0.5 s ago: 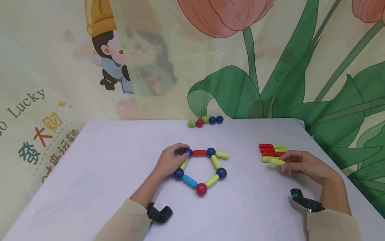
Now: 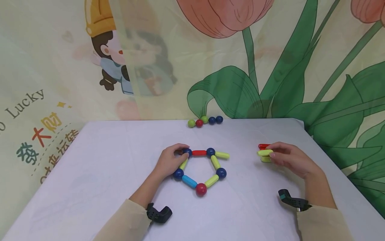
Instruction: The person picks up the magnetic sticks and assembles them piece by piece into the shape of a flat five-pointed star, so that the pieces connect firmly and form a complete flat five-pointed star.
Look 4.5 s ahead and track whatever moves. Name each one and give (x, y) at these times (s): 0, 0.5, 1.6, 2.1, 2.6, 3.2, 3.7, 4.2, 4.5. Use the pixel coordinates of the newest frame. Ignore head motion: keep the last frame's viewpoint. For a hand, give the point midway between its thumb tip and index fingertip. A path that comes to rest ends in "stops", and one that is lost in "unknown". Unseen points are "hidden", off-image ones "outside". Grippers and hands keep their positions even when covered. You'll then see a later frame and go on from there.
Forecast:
lime green magnetic stick: (266, 153) (249, 151) (229, 164) stops
right hand: (267, 152) (251, 150) (232, 159) (230, 160) (232, 152) (218, 127) (208, 122) (201, 124) (199, 123)

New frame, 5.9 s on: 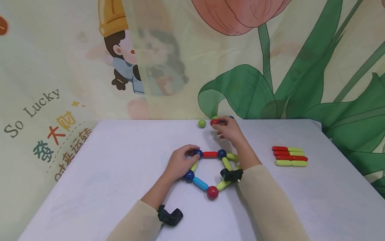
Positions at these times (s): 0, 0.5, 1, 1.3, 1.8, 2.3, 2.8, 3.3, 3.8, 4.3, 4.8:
lime green magnetic stick: (241, 167) (241, 167) (241, 167) (241, 167) (241, 167) (241, 167) (241, 167) (241, 167) (240, 164) (239, 161) (236, 155)
red magnetic ball: (215, 123) (220, 123) (229, 126) (238, 132) (247, 149) (246, 158) (246, 158) (245, 157) (245, 156) (243, 152) (237, 146)
right hand: (214, 123) (219, 122) (228, 126) (237, 133) (246, 149) (246, 159) (245, 160) (244, 157) (244, 154) (243, 154) (236, 162)

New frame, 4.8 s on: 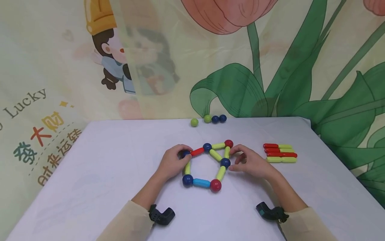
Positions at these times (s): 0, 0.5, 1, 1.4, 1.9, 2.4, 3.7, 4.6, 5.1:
magnetic stick-and-ball pentagon frame: (205, 166) (209, 166) (212, 169) stops
lime green magnetic stick: (227, 153) (223, 146) (216, 144) (212, 144) stops
red magnetic ball: (229, 144) (221, 138) (210, 137) (206, 137) stops
lime green magnetic stick: (274, 159) (274, 159) (274, 159) (274, 159) (274, 159) hidden (273, 161) (251, 152) (239, 152)
right hand: (228, 160) (228, 157) (226, 155) (224, 157) (232, 152) (251, 148) (273, 166) (248, 154) (236, 155)

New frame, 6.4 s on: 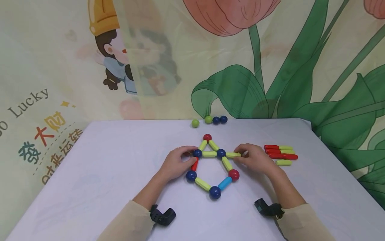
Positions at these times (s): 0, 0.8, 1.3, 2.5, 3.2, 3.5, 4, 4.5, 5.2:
lime green magnetic stick: (284, 163) (284, 163) (284, 163) (283, 162) (282, 161) (278, 157) (267, 155) (250, 162) (244, 169)
right hand: (234, 157) (251, 148) (264, 149) (285, 164) (285, 162) (281, 157) (268, 154) (252, 160) (243, 165)

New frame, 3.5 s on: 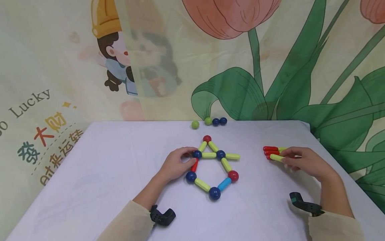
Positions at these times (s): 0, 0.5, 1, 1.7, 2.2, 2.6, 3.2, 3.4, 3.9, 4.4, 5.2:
lime green magnetic stick: (277, 158) (266, 156) (250, 163) (243, 170) (240, 167) stops
right hand: (280, 159) (268, 155) (251, 162) (243, 167) (241, 162) (241, 161) (239, 138) (236, 126) (230, 118) (224, 120) (225, 123)

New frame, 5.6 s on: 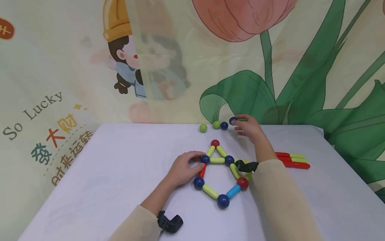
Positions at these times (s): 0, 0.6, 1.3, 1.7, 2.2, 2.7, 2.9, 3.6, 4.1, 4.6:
magnetic stick-and-ball pentagon frame: (220, 177) (220, 177) (220, 178) (220, 178) (220, 177) (220, 177) (220, 177) (223, 181) (226, 182) (228, 178)
lime green magnetic stick: (221, 151) (221, 151) (221, 151) (221, 151) (221, 151) (221, 151) (221, 151) (218, 154) (212, 157) (207, 158)
red magnetic ball: (215, 143) (215, 143) (215, 143) (215, 143) (215, 143) (215, 143) (215, 143) (210, 147) (201, 152) (196, 157)
lime green magnetic stick: (242, 162) (242, 162) (242, 162) (242, 162) (242, 162) (242, 162) (242, 162) (240, 162) (234, 157) (227, 151)
lime green magnetic stick: (248, 175) (248, 175) (248, 175) (248, 175) (248, 175) (248, 175) (248, 175) (250, 170) (246, 164) (238, 155)
dark blue magnetic ball: (233, 121) (237, 120) (241, 132) (244, 137) (250, 145) (256, 162) (255, 163) (252, 161) (244, 154) (234, 145)
right hand: (233, 119) (237, 118) (241, 129) (244, 135) (249, 143) (254, 161) (254, 164) (254, 163) (246, 170) (244, 165)

